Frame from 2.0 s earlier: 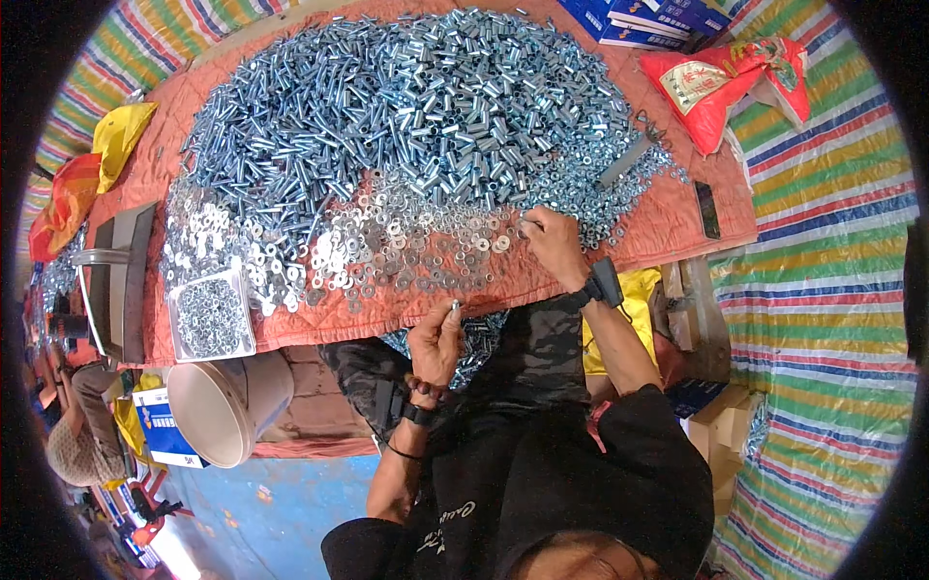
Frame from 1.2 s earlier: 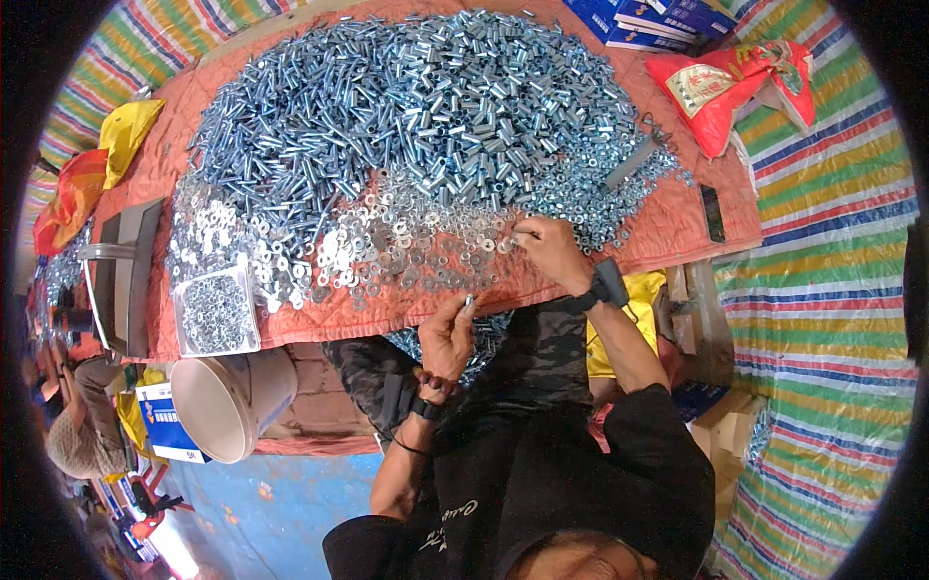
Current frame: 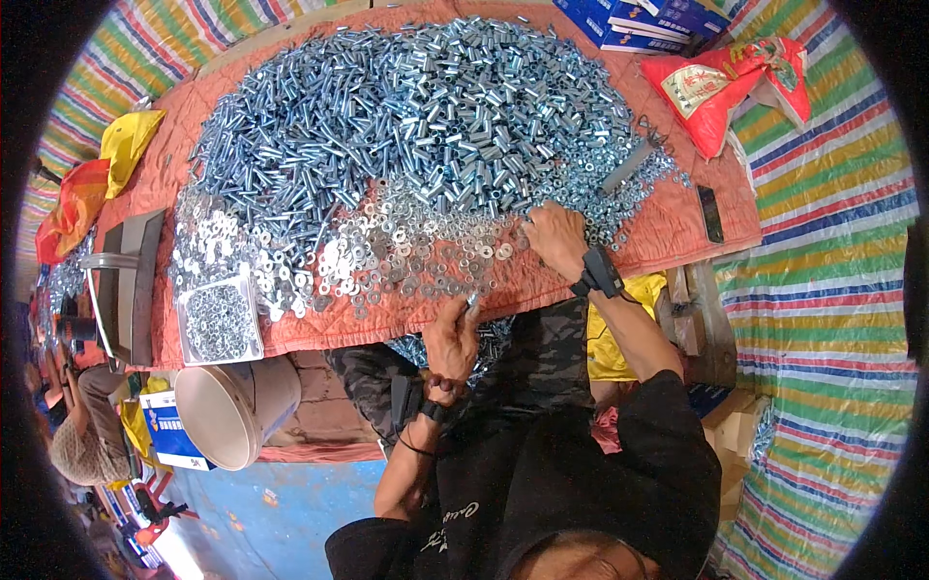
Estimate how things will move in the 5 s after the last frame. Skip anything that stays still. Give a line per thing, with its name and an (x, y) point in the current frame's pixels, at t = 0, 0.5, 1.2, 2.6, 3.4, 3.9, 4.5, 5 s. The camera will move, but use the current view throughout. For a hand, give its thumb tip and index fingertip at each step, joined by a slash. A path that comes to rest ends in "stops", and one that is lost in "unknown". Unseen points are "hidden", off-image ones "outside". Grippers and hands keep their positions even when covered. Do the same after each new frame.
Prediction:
steel bolt: hidden hidden hidden hidden (413, 262) (442, 275) (461, 319) (477, 324)
short metal sleeve: hidden hidden hidden (515, 214) (472, 246) (458, 269) (462, 320) (474, 331)
left hand: (474, 308)/(468, 300) (472, 308)/(469, 299) (462, 317)/(462, 301) (388, 270)/(387, 268) (394, 255)/(390, 239) (429, 280)/(429, 264) (454, 324)/(454, 309) (476, 332)/(481, 324)
right hand: (528, 224)/(540, 224) (482, 297)/(482, 287) (481, 305)/(494, 301) (500, 214)/(513, 205) (483, 245)/(469, 231) (470, 275)/(465, 262) (470, 310)/(466, 302) (508, 235)/(509, 227)

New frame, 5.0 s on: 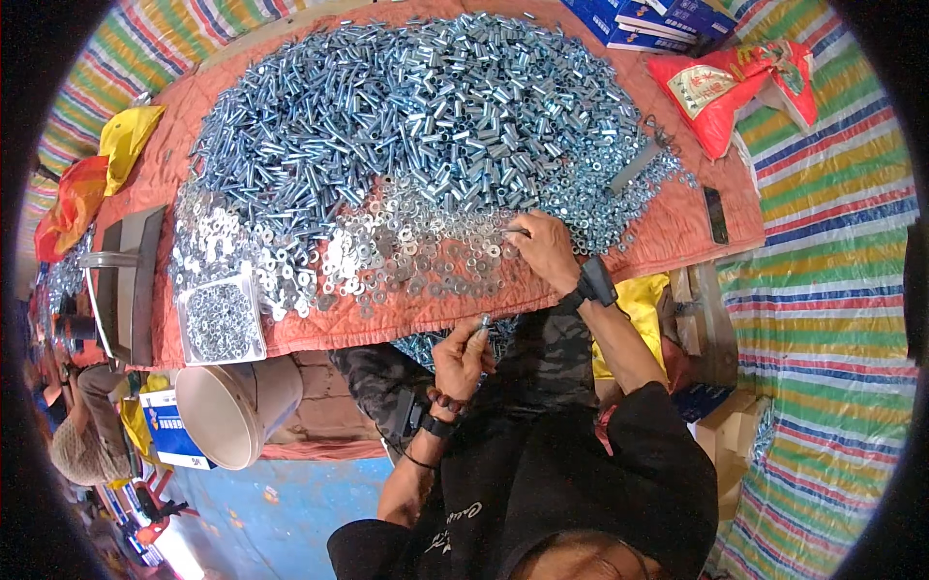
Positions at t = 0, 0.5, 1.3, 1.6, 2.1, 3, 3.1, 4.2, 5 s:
flat metal washer: hidden (522, 221) (525, 222) (520, 237) (507, 259) (482, 301) (480, 307) (487, 314) hidden
left hand: (482, 332)/(487, 323) (489, 334)/(493, 327) (492, 339)/(497, 336) (492, 339)/(498, 337) (494, 340)/(499, 337) (478, 320)/(479, 316) (473, 322)/(473, 309) (485, 323)/(486, 319) (483, 337)/(490, 342)
right hand: (514, 234)/(515, 226) (529, 217)/(529, 215) (530, 220)/(528, 217) (524, 236)/(522, 232) (522, 229)/(520, 226) (492, 292)/(484, 291) (490, 297)/(480, 295) (539, 244)/(545, 240) (493, 329)/(491, 317)

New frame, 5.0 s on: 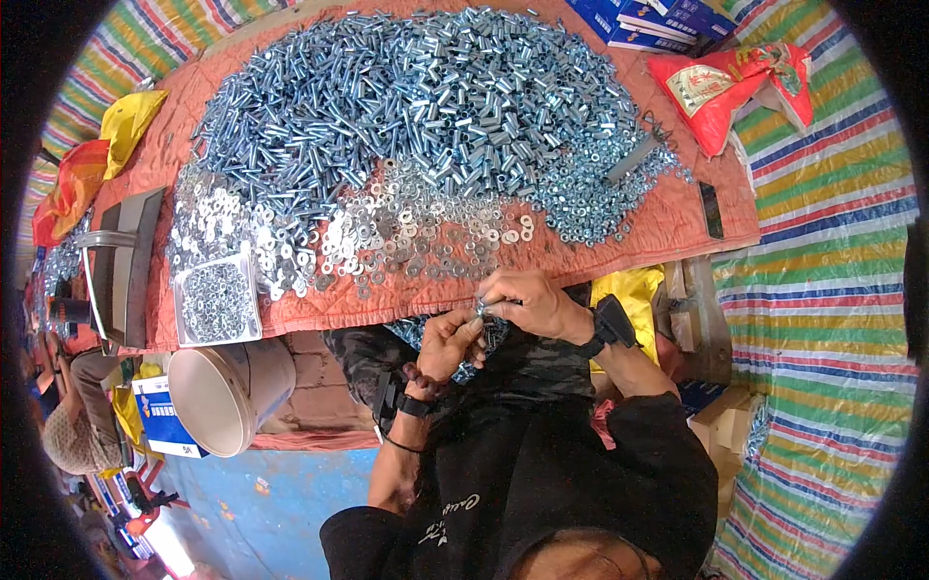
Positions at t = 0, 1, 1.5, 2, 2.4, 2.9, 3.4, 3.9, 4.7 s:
steel bolt: (479, 309) (474, 313) (484, 326) (472, 318) (458, 305) (454, 295) (446, 290) hidden hidden
short metal sleeve: hidden (470, 319) (465, 317) (459, 315) (455, 313) (451, 302) (444, 297) hidden hidden
small hex nut: (480, 303) (482, 306) (486, 320) (478, 312) (462, 301) (457, 290) (447, 285) hidden hidden
left hand: (479, 321)/(487, 326) (471, 324)/(479, 320) (480, 341)/(487, 347) (463, 326)/(465, 316) (455, 315)/(454, 308) (451, 305)/(451, 300) (444, 297)/(444, 295) (326, 220)/(322, 215) (408, 250)/(406, 248)
right hand: (490, 311)/(488, 299) (482, 318)/(487, 301) (495, 329)/(484, 314) (482, 323)/(495, 312) (531, 315)/(486, 283) (526, 318)/(480, 269) (532, 303)/(476, 278) (469, 198)/(460, 189) (457, 242)/(463, 228)

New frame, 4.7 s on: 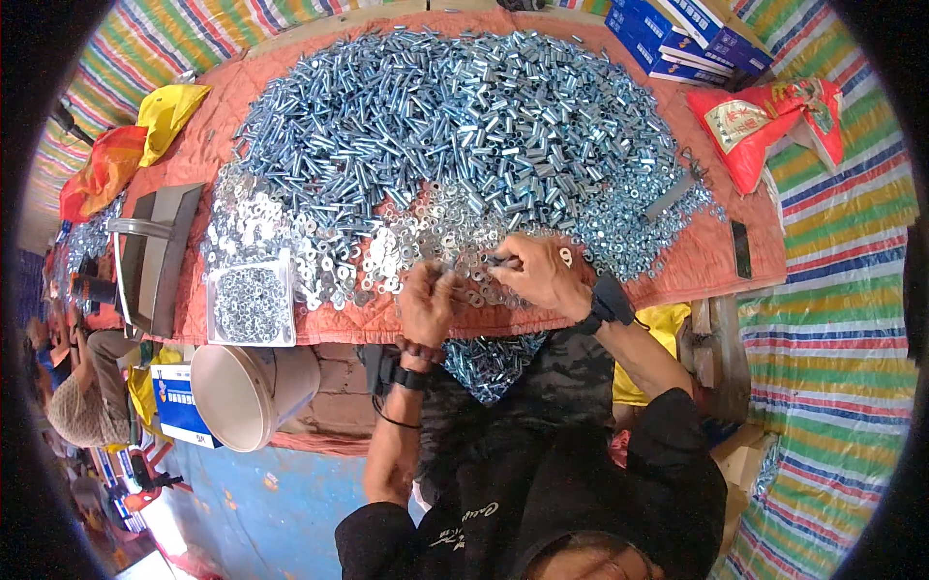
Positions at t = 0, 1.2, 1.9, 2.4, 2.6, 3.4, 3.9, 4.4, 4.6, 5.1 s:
steel bolt: (443, 270) (478, 302) (506, 350) (517, 347) (515, 347) (515, 344) (503, 318) (509, 322) stops
short metal sleeve: (496, 261) (489, 316) (510, 349) (513, 352) (512, 352) (512, 349) (499, 325) stops
flat metal washer: hidden hidden hidden hidden (561, 246) (552, 244) (534, 295) (513, 312) stops
left hand: (450, 273)/(447, 271) (477, 319)/(469, 293) (499, 350)/(501, 357) (505, 352)/(509, 362) (506, 352)/(508, 364) (505, 349)/(506, 363) (495, 325)/(500, 332) (503, 335)/(504, 334) stops
right hand: (498, 270)/(504, 256) (499, 328)/(494, 323) (513, 359)/(502, 342) (564, 251)/(568, 246) (562, 244)/(568, 243) (551, 250)/(553, 245) (538, 293)/(537, 293) (518, 314)/(514, 308) (516, 314)/(514, 306) (524, 311)/(512, 309)

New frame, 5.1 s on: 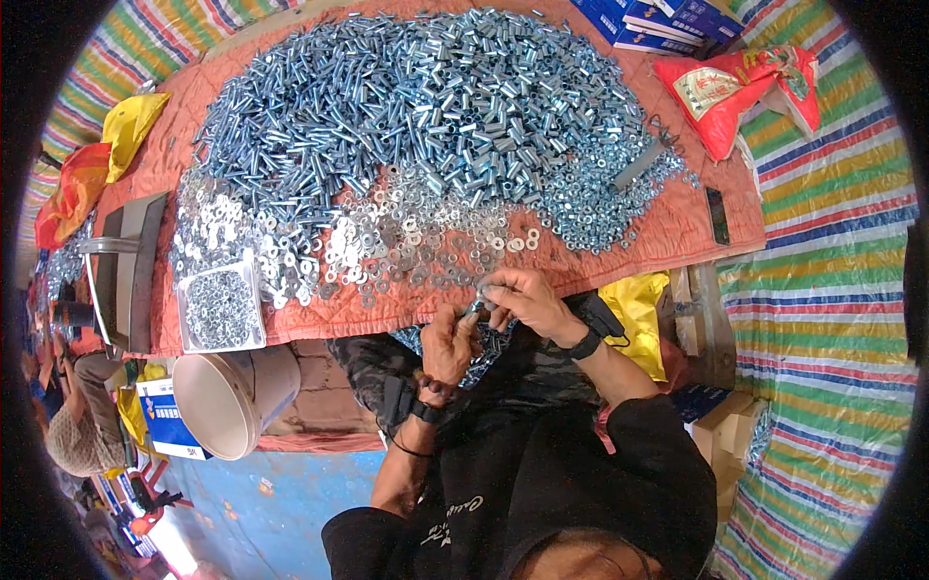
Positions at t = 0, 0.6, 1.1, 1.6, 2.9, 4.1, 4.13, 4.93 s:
short metal sleeve: (475, 307) (470, 309) (460, 313) (462, 322) (474, 317) (465, 321) (465, 321) (458, 315)
flat metal washer: (482, 296) (473, 303) (462, 307) (465, 316) (478, 311) hidden hidden hidden
right hand: (491, 291)/(479, 290) (550, 224)/(552, 217) (509, 281)/(509, 270) (511, 276)/(513, 271) (543, 217)/(552, 218) (476, 313)/(477, 298) stops

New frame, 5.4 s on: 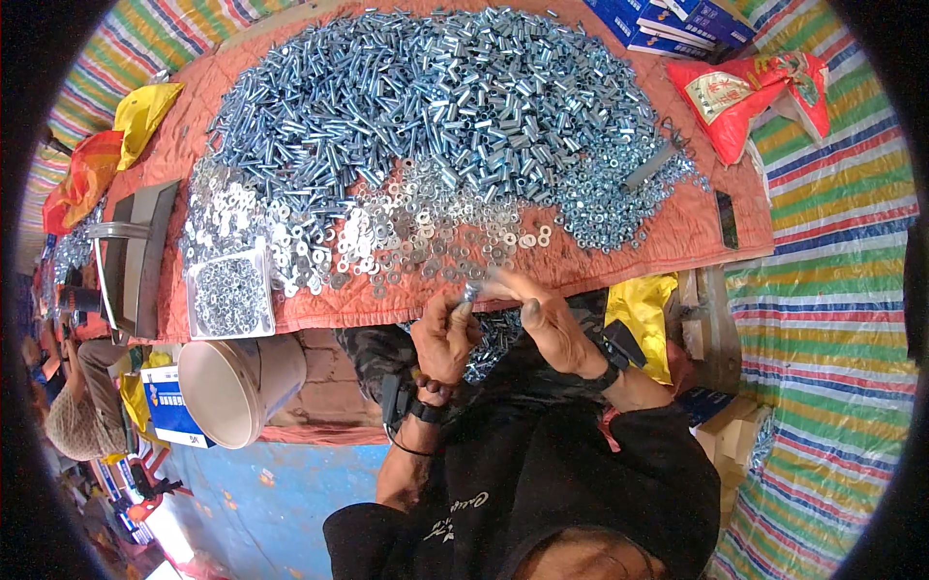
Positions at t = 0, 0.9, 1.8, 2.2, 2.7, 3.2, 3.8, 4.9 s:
steel bolt: hidden hidden hidden hidden (456, 263) (475, 275) (456, 311) (482, 333)
short metal sleeve: hidden hidden (542, 209) (523, 229) (492, 240) (479, 269) (455, 316) (482, 338)
left hand: (468, 304)/(466, 308) (459, 298)/(462, 300) (344, 222)/(339, 216) (334, 211)/(333, 202) (460, 273)/(458, 253) (472, 291)/(468, 264) (462, 314)/(466, 300) (485, 338)/(490, 326)
right hand: (535, 300)/(496, 269) (515, 321)/(491, 258) (537, 216)/(542, 204) (531, 228)/(515, 213) (502, 240)/(494, 228) (479, 284)/(476, 258) (514, 277)/(512, 266) (545, 242)/(543, 235)

